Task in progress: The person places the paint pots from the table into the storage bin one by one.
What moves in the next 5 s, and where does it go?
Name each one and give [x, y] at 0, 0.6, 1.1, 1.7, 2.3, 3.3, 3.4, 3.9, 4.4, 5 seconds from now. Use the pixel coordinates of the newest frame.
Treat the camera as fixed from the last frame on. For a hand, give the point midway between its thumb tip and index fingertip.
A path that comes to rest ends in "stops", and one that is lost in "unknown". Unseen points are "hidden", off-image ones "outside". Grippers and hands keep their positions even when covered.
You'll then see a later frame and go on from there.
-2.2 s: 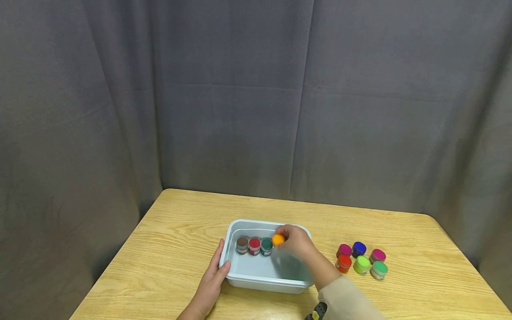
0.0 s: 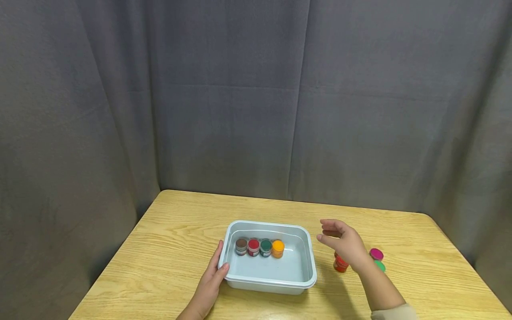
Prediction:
mint green paint pot: [380, 268] [380, 268] [380, 268] [380, 268] [377, 269] [378, 260] [374, 257] [349, 246] [322, 240] [294, 239]
right hand: [316, 225] [352, 232] [367, 243] [372, 255] [369, 257] [371, 249] [367, 247] [343, 237] [318, 231] [292, 231]

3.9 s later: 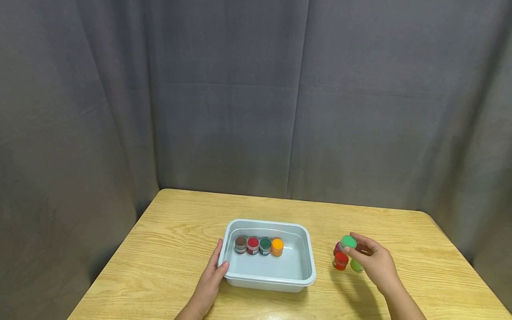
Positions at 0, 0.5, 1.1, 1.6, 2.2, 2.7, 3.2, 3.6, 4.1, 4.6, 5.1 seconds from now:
mint green paint pot: [348, 244] [321, 239] [293, 237] [267, 242] [247, 249] [242, 252] [240, 255] stops
right hand: [342, 236] [317, 230] [291, 230] [265, 235] [247, 243] [242, 247] [240, 249] [240, 250] [242, 247] [254, 238] [279, 230]

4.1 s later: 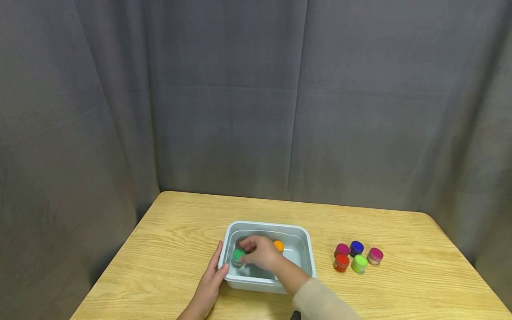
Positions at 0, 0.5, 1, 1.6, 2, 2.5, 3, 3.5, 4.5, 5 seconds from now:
lime green paint pot: [359, 264] [359, 264] [359, 264] [359, 264] [359, 264] [359, 264] [359, 264] [360, 263] [360, 260] [355, 249]
right hand: [242, 249] [255, 239] [279, 231] [315, 228] [334, 233] [352, 243] [355, 250] [354, 253] [354, 250] [349, 241]

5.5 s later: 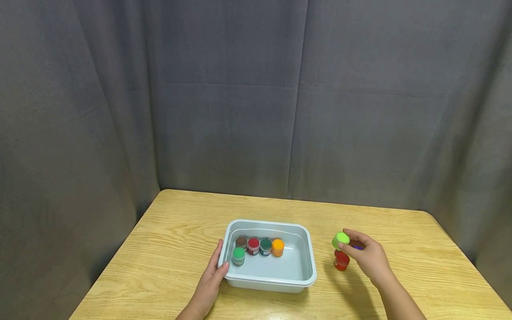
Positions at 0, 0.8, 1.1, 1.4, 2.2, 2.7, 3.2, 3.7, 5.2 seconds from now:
lime green paint pot: [341, 241] [304, 232] [288, 234] [277, 238] [257, 247] [254, 253] [251, 255] stops
right hand: [336, 233] [302, 225] [286, 226] [276, 231] [255, 242] [252, 247] [251, 250] [251, 251] [290, 230]

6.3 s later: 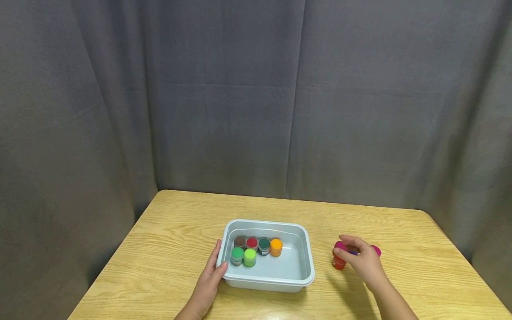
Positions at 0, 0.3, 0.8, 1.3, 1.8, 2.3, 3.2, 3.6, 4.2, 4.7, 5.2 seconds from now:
bright red paint pot: [339, 262] [339, 262] [339, 260] [340, 259] [340, 256] [334, 245] [298, 235] [285, 238] [269, 248] [265, 253] [264, 256]
right hand: [333, 239] [336, 245] [334, 250] [334, 251] [333, 246] [329, 237] [294, 229] [282, 232] [267, 242] [263, 248] [262, 250]

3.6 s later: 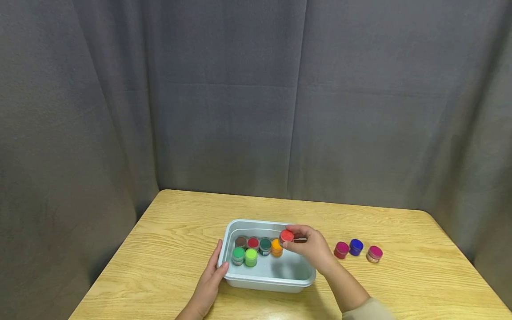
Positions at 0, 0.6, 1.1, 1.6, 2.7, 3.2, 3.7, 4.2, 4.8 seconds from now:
bright red paint pot: [286, 238] [270, 248] [266, 253] [265, 256] stops
right hand: [283, 232] [268, 242] [264, 248] [263, 250] [270, 241] [290, 231] [319, 224] [347, 226] [367, 234]

